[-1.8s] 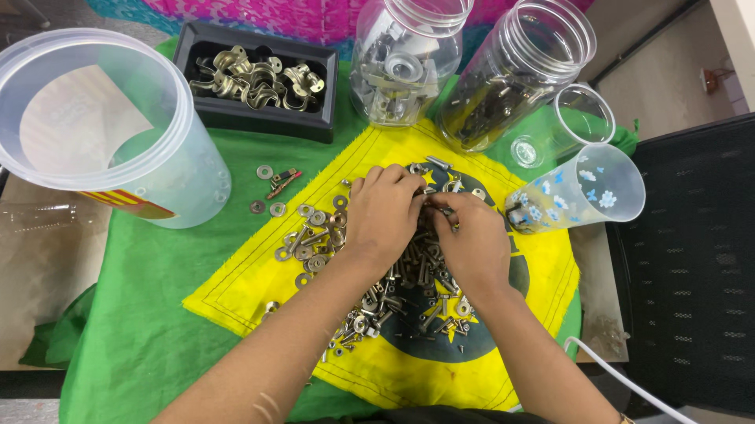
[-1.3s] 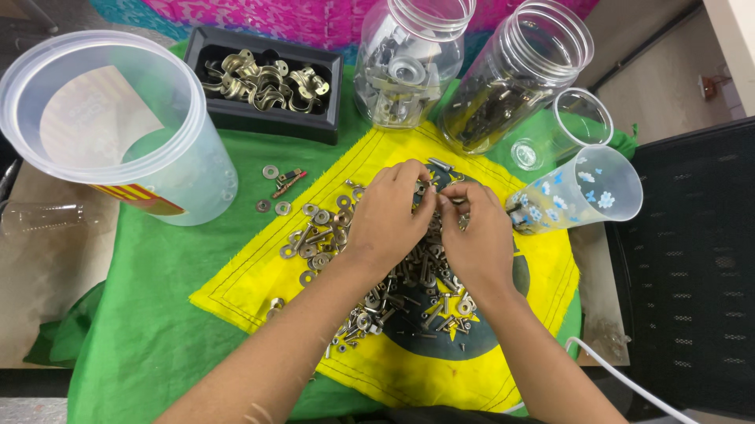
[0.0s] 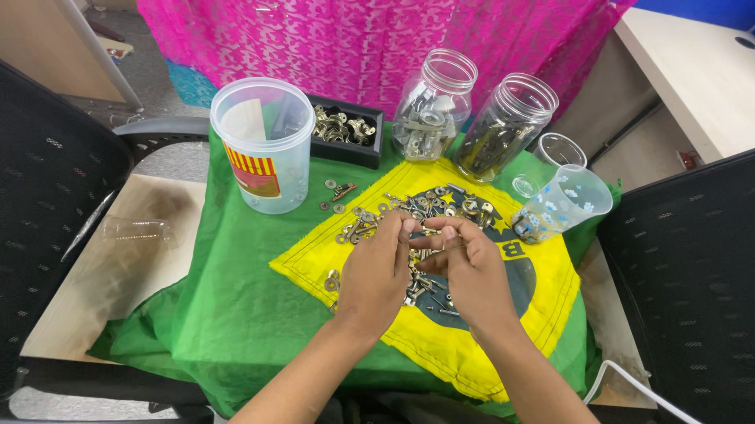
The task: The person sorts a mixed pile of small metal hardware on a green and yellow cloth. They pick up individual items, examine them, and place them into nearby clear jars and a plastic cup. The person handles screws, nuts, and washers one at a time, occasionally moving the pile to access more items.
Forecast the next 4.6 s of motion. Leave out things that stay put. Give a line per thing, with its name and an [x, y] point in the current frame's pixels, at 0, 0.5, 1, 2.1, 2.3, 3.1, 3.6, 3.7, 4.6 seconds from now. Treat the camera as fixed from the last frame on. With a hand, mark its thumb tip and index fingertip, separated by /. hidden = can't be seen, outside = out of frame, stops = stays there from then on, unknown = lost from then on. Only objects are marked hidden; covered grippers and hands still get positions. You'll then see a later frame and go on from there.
small silver bolt: [429, 231] [421, 240] [426, 234] [428, 225] [430, 222] [440, 216] [451, 217] [453, 215] [443, 218]
left hand: [408, 227]/[409, 227] [418, 247]/[406, 241] [411, 246]/[409, 236] [405, 218]/[409, 215] [410, 218]/[414, 214] [437, 221]/[420, 226] [437, 219]/[440, 210] [440, 220]/[440, 210] [424, 209]/[433, 195]
right hand: [447, 228]/[427, 225] [426, 242]/[426, 239] [430, 241]/[434, 234] [446, 223]/[430, 222] [450, 220]/[432, 223] [458, 211]/[443, 214] [446, 218]/[455, 222] [449, 217]/[460, 223] [460, 217]/[448, 204]

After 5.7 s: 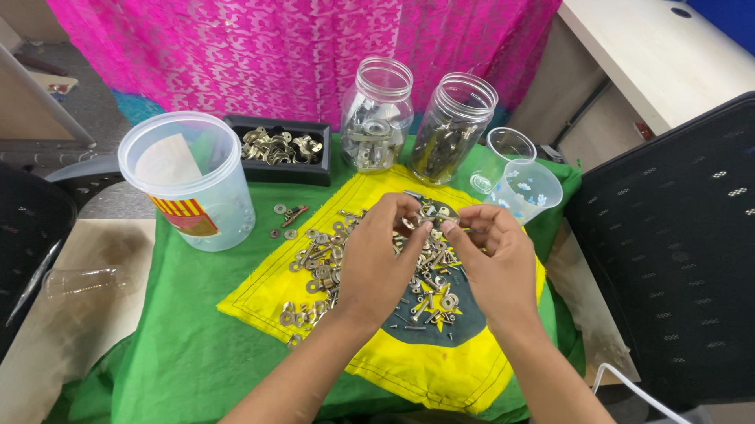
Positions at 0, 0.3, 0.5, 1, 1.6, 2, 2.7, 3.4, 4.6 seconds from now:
small silver bolt: [444, 226] [493, 198] [514, 192] [527, 191] hidden hidden hidden hidden hidden
left hand: [429, 226]/[415, 211] [482, 201]/[476, 184] [506, 193]/[501, 179] [519, 190]/[516, 179] [506, 203]/[504, 185] [406, 258]/[405, 242] [310, 304]/[308, 288] [368, 290]/[369, 272] [347, 246]/[344, 248]
right hand: [447, 227]/[460, 216] [499, 205]/[513, 202] [521, 200]/[535, 198] [531, 199]/[543, 195] [527, 203]/[535, 198] [427, 259]/[430, 250] [358, 300]/[359, 293] [388, 293]/[392, 280] [398, 253]/[395, 258]

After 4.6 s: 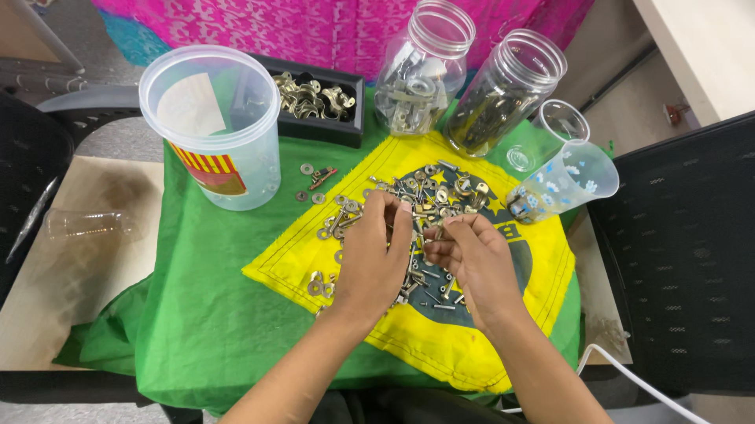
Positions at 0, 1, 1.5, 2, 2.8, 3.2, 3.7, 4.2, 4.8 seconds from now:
short silver screw: [439, 232] [428, 227] [427, 223] [426, 220] [437, 223] [432, 221] [440, 223] [458, 226] [497, 223]
left hand: [409, 210]/[402, 211] [403, 210]/[399, 201] [407, 222]/[408, 220] [416, 227]/[424, 210] [430, 233]/[434, 218] [422, 222]/[430, 217] [425, 217]/[425, 226] [459, 229]/[458, 219] [489, 225]/[485, 214]
right hand: [452, 222]/[447, 226] [441, 228]/[431, 223] [449, 218]/[423, 228] [434, 230]/[432, 222] [454, 230]/[441, 220] [446, 232]/[441, 228] [465, 231]/[445, 228] [465, 238]/[467, 243] [512, 225]/[487, 222]

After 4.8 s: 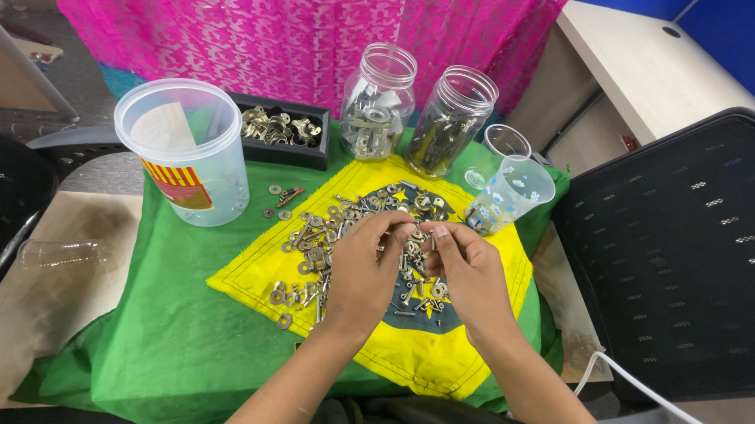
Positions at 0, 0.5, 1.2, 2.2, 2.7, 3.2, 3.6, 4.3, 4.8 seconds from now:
short silver screw: [422, 228] [439, 228] hidden hidden hidden hidden hidden hidden hidden
left hand: [409, 228]/[408, 219] [437, 232]/[431, 226] [477, 215]/[484, 202] [518, 180]/[524, 175] [531, 178]/[533, 167] [416, 262]/[418, 250] [338, 297]/[341, 286] [298, 246]/[287, 230] [316, 251]/[312, 231]
right hand: [439, 231]/[420, 231] [445, 236]/[435, 228] [489, 218]/[485, 203] [527, 187]/[532, 173] [535, 180]/[546, 165] [428, 263]/[432, 247] [368, 306]/[366, 288] [345, 280]/[350, 263] [364, 250]/[370, 244]

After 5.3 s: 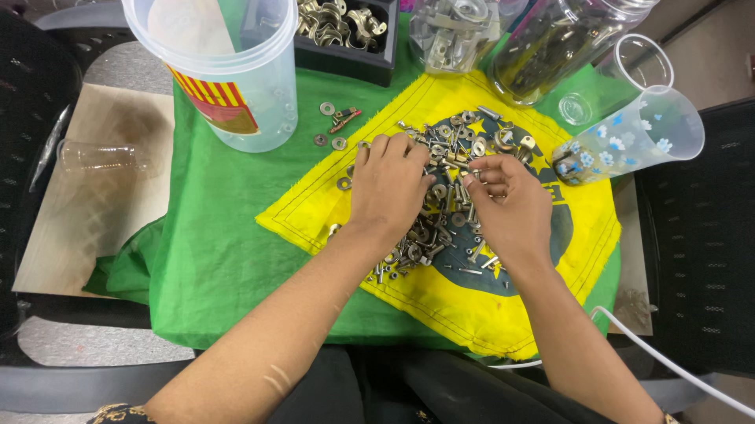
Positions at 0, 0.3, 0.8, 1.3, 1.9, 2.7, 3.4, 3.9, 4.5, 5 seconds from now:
long brass-toned bolt: [470, 174] [463, 165] [472, 197] [452, 191] [467, 200] [483, 197] [460, 187] [462, 188] hidden hidden
left hand: [430, 182]/[425, 161] [442, 161]/[439, 154] [458, 181]/[451, 176] [427, 198]/[441, 171] [441, 198]/[436, 186] [453, 205]/[451, 180] [461, 189]/[440, 152] [453, 181]/[433, 142] [458, 182]/[430, 147] [450, 174]/[445, 149]
right hand: [467, 179]/[474, 166] [477, 179]/[478, 162] [462, 215]/[461, 178] [477, 200]/[458, 190] [448, 230]/[458, 178] [494, 202]/[499, 183] [471, 204]/[463, 194] [458, 207]/[457, 194] [447, 221]/[454, 211] [452, 219]/[452, 205]

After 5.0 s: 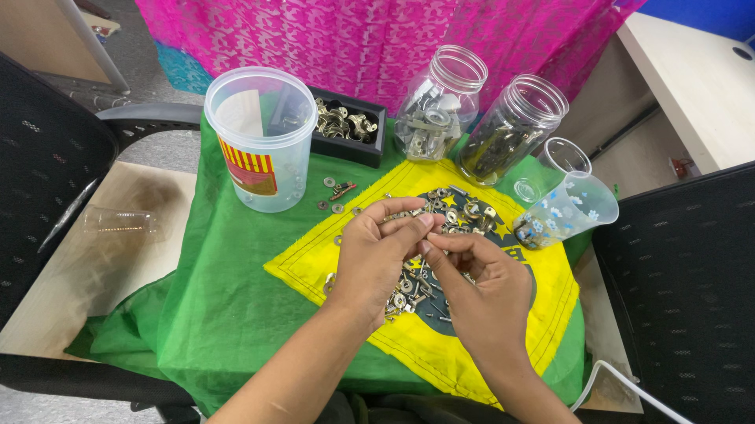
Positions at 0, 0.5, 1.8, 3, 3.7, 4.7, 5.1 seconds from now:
left hand: [426, 217]/[423, 203] [432, 218]/[428, 219] [414, 222]/[425, 217] [615, 203]/[608, 198] [609, 189]/[602, 188] [479, 282]/[473, 279] [427, 294]/[419, 290]
right hand: [429, 251]/[429, 241] [436, 244]/[437, 235] [463, 238]/[457, 235] [631, 217]/[622, 206] [607, 204]/[604, 196] [489, 290]/[489, 279] [452, 299]/[455, 289]

